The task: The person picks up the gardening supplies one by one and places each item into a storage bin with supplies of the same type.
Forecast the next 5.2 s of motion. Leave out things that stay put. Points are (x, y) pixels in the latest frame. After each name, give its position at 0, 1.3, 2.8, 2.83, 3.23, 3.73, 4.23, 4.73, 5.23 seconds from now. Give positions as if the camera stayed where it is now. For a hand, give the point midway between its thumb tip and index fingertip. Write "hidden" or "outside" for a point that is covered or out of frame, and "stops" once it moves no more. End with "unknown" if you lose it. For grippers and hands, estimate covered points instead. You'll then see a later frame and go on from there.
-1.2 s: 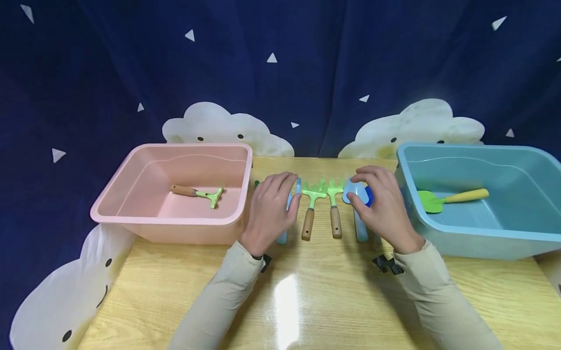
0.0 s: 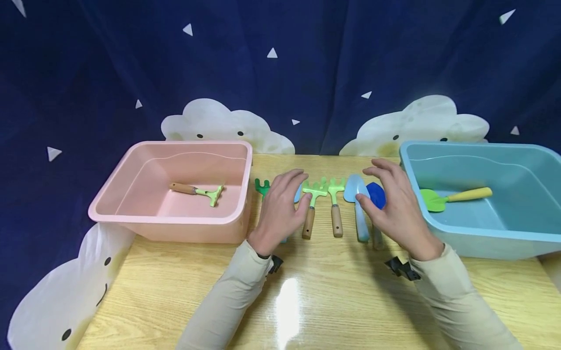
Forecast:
left hand: (311, 184) (326, 185) (345, 199) (345, 199) (346, 200) (352, 205) (355, 207) (362, 210) (368, 214)
right hand: (364, 184) (423, 187) unknown

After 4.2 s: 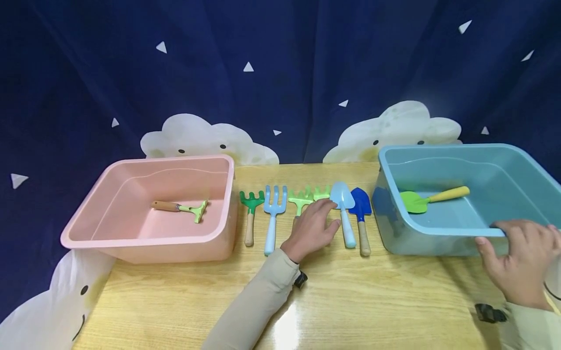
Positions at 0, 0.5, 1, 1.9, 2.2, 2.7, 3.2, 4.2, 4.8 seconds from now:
light blue trowel: (344, 211) (344, 211) (344, 211) (344, 207) (345, 208) (347, 206) (347, 206) (333, 170) (343, 146)
left hand: (340, 213) (348, 215) (353, 219) (351, 223) (352, 220) (353, 216) (350, 214) (336, 183) (343, 160)

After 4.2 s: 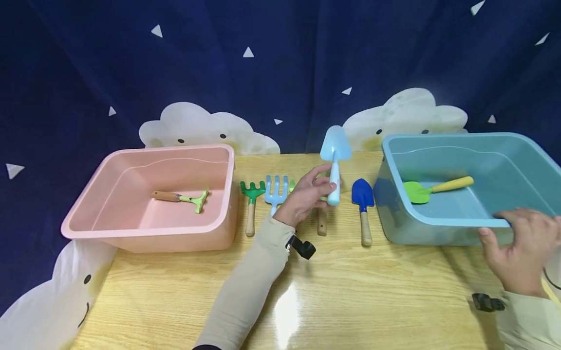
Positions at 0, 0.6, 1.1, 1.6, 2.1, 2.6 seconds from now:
light blue trowel: (336, 161) (346, 136) (376, 121) (387, 117) (407, 116) (426, 130)
left hand: (338, 175) (346, 151) (368, 139) (379, 136) (394, 138) (412, 149)

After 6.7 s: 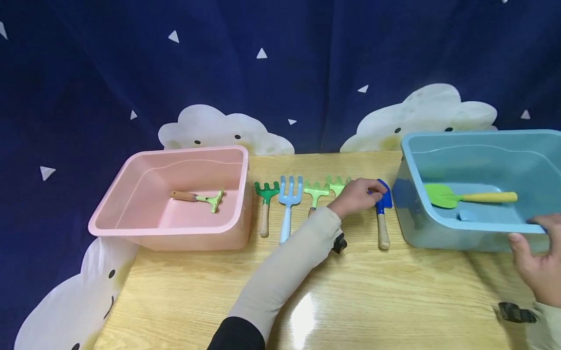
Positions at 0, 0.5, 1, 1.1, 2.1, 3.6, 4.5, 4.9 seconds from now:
left hand: (386, 193) (380, 211) (373, 219) (373, 219) (376, 220) (380, 219) stops
right hand: (525, 226) (525, 226) (525, 226) (525, 226) (526, 225) (530, 221) (537, 221) (536, 223)

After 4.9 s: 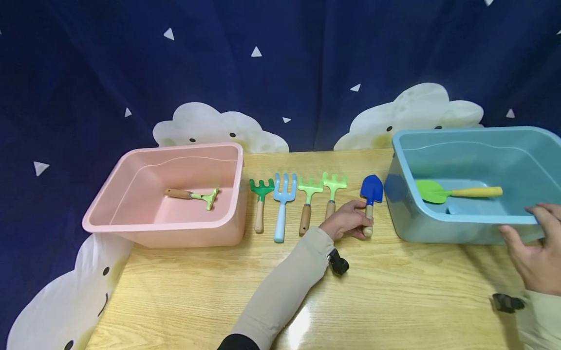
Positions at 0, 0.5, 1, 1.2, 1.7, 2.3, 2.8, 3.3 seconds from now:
dark blue trowel with wooden handle: (370, 203) (370, 203) (369, 195) (364, 183) (360, 160) (366, 145) (365, 128) (378, 114)
left hand: (373, 214) (373, 214) (370, 207) (365, 195) (360, 175) (365, 162) (362, 145) (372, 134)

